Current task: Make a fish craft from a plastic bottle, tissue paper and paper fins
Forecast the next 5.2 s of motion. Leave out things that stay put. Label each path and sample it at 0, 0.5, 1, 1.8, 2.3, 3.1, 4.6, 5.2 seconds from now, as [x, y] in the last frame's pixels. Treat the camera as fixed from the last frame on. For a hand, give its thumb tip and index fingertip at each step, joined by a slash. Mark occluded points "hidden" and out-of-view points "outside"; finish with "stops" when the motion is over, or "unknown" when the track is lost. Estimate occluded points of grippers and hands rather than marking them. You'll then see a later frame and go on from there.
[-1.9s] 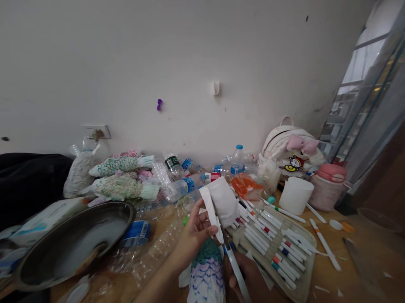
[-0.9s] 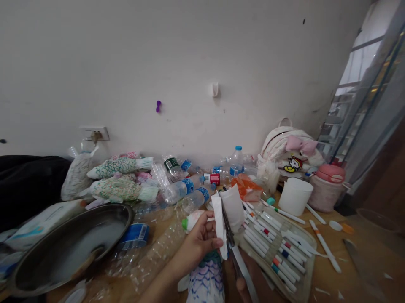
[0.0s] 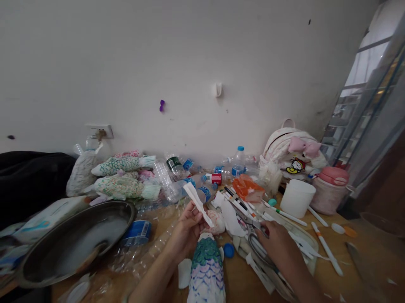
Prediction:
narrow white tissue strip: [198, 204] [196, 204] [200, 207] [196, 206] [197, 206] [204, 208] [213, 215] [210, 218]
left hand: [206, 213]/[204, 204] [206, 209]/[203, 205] [214, 216]/[210, 217] [212, 214]/[208, 217] [210, 214]/[209, 216] [214, 220]/[215, 221] [215, 219]/[211, 216] [212, 218]/[212, 226]
right hand: [256, 227]/[256, 225] [214, 214]/[213, 216] [215, 218]/[214, 221] [216, 219]/[212, 222] [213, 221]/[211, 225] [213, 227]/[216, 234] [215, 218]/[217, 225] [214, 220]/[216, 226]

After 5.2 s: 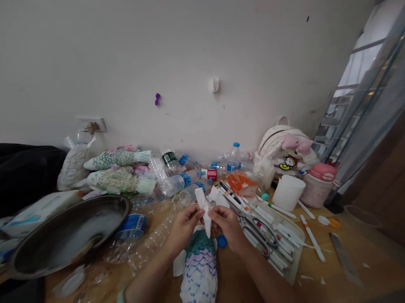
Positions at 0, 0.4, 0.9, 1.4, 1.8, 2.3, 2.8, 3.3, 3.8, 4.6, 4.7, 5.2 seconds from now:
narrow white tissue strip: [204, 210] [206, 208] [203, 210] [201, 211] [201, 214] [205, 210] [208, 211] [204, 208] [203, 207] [198, 201] [198, 201] [194, 201]
left hand: [206, 210]/[206, 218] [205, 206]/[203, 199] [203, 206]/[200, 213] [197, 202]/[195, 202] [197, 202]/[194, 213] [200, 202]/[201, 197] [209, 213]/[213, 209] [209, 211]/[207, 209] [206, 209]/[203, 214] [204, 205]/[201, 210] [205, 206]/[201, 210] [204, 209]/[203, 209]

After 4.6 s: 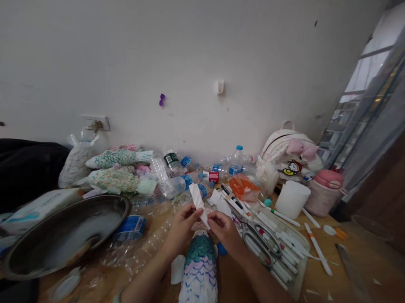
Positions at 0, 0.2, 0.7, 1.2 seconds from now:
narrow white tissue strip: [199, 205] [199, 205] [195, 205] [206, 215]
left hand: [206, 210]/[202, 215] [206, 211]/[202, 215] [205, 214]/[204, 214] [211, 223]/[216, 220]

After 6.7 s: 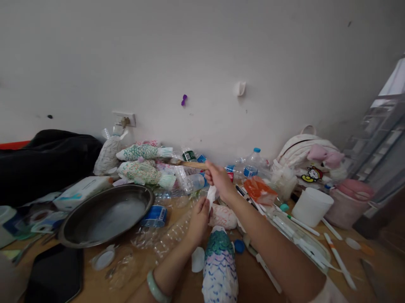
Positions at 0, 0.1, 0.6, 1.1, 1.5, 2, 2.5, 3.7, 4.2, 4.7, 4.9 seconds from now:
narrow white tissue strip: [211, 197] [212, 192] [206, 190] [204, 187] [205, 187] [206, 189] [207, 189] [202, 187] [206, 188] [210, 188] [213, 189]
wooden-handled glue brush: [192, 165] [209, 166] [242, 186] [244, 197] [240, 199] [233, 199] [246, 196] [231, 183] [184, 203] [124, 228] [124, 228]
left hand: [212, 197]/[212, 205] [213, 197]/[212, 204] [206, 199]/[204, 205] [202, 192]/[198, 199] [202, 193]/[201, 193] [204, 195]/[205, 193] [204, 194]/[205, 193] [200, 198]/[197, 192] [208, 198]/[198, 192] [209, 197]/[203, 196] [209, 199]/[205, 198]
right hand: [205, 161]/[207, 174] [225, 164]/[229, 178] [259, 193]/[260, 210] [259, 196]/[263, 213] [258, 198]/[262, 212] [255, 197]/[260, 213] [260, 196]/[265, 211] [246, 183]/[248, 202] unknown

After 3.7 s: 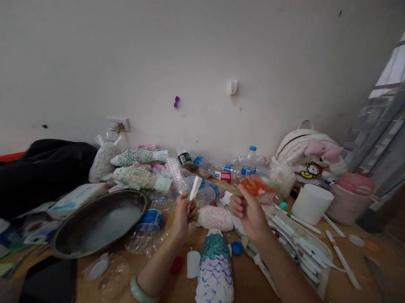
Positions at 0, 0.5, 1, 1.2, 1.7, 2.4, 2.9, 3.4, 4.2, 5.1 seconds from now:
narrow white tissue strip: [195, 189] [200, 190] [203, 190] [206, 191] [212, 197] [218, 204] [216, 206] [218, 208] [220, 211] [223, 208]
wooden-handled glue brush: [223, 184] [174, 207] [112, 237] stops
left hand: [193, 200]/[190, 195] [201, 201]/[191, 194] [202, 200]/[196, 198] [203, 202]/[199, 201] [206, 207]/[206, 204] [216, 212]/[211, 207] [217, 211]/[215, 212] [217, 210]/[217, 215] [219, 216]/[219, 221] [218, 211]/[217, 217]

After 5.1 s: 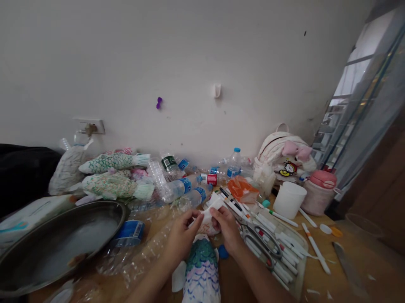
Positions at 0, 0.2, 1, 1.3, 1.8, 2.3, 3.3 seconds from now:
narrow white tissue strip: [209, 212] [210, 214] [209, 213] [208, 217] [205, 220] [206, 211] [202, 212]
right hand: [212, 208]/[214, 216] [210, 210]/[213, 220] [208, 212]/[210, 219] [210, 212]/[210, 219] [208, 215]/[205, 217] [210, 210]/[211, 225] [203, 219]/[204, 222]

